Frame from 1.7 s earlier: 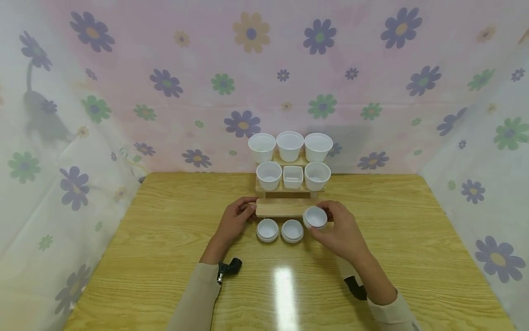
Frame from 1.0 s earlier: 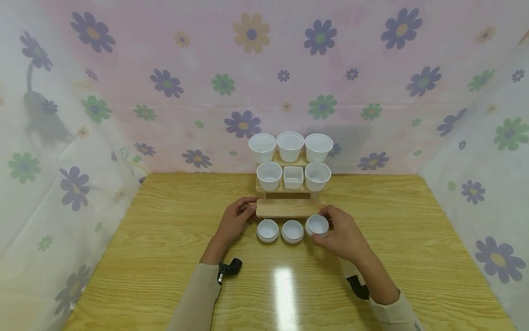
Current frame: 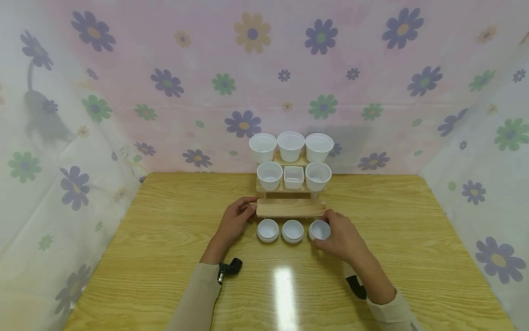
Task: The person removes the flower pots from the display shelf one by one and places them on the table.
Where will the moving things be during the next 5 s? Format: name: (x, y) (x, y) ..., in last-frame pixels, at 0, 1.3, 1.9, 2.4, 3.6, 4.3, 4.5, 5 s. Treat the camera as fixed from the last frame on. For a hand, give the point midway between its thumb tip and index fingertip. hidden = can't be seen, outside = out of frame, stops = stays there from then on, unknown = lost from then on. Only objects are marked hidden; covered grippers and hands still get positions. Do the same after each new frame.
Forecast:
right hand: (313, 232) (313, 232) (316, 221) (318, 212) (314, 194) (315, 181) stops

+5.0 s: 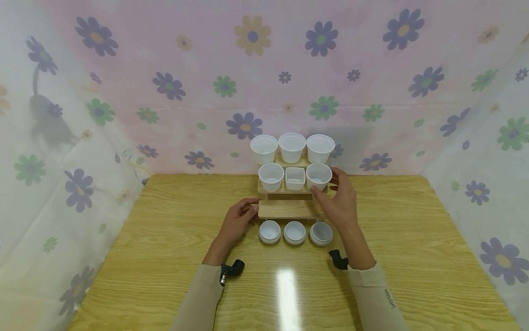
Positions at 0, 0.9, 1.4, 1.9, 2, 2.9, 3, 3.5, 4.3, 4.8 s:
tapered round white pot: (319, 177) (323, 178) (322, 178) (321, 178) (320, 179) (307, 187) (305, 189) (296, 196) (285, 211) (279, 219)
right hand: (315, 178) (320, 180) (319, 180) (317, 180) (317, 181) (305, 189) (302, 190) (293, 197) (280, 211) (273, 220)

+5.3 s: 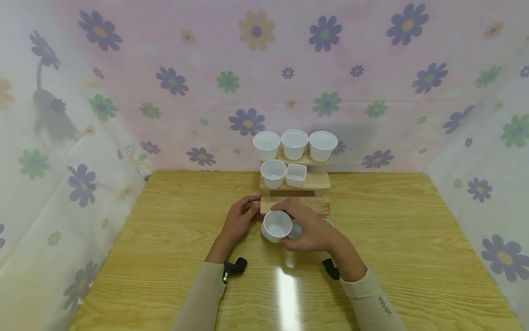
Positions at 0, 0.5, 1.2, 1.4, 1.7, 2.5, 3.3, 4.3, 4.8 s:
tapered round white pot: (277, 226) (273, 234) (271, 241) (270, 242) (269, 245) (268, 248) stops
right hand: (270, 228) (267, 236) (262, 244) (262, 245) (261, 248) (261, 251) (261, 254) (270, 224) (278, 217)

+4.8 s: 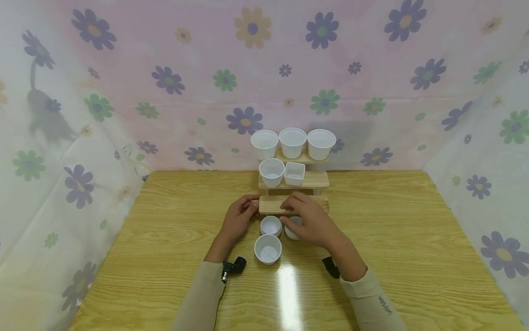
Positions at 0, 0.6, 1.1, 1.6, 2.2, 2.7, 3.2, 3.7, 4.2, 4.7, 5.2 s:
right hand: (276, 216) (283, 206) (287, 202) (292, 199) (297, 193) (301, 186) (300, 182) (295, 179) (294, 177) (295, 184) (299, 186)

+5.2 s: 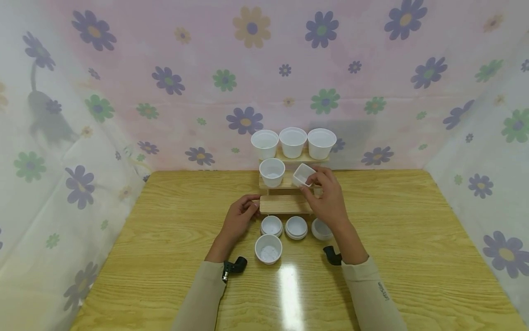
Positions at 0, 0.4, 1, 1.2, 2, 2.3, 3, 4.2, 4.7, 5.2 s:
square white pot: (303, 176) (306, 180) (303, 185) (300, 188) (299, 208) (297, 213) (293, 228) (295, 245) (298, 247) (296, 251)
right hand: (300, 186) (302, 190) (300, 193) (298, 197) (297, 217) (295, 223) (292, 239) (297, 256) (298, 259) (297, 262)

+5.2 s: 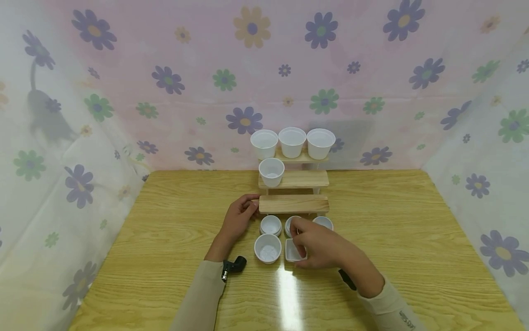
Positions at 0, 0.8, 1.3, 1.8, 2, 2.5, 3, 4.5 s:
right hand: (297, 261) (296, 262) (295, 262) (291, 259) (288, 255) (288, 242) (289, 233) (289, 205)

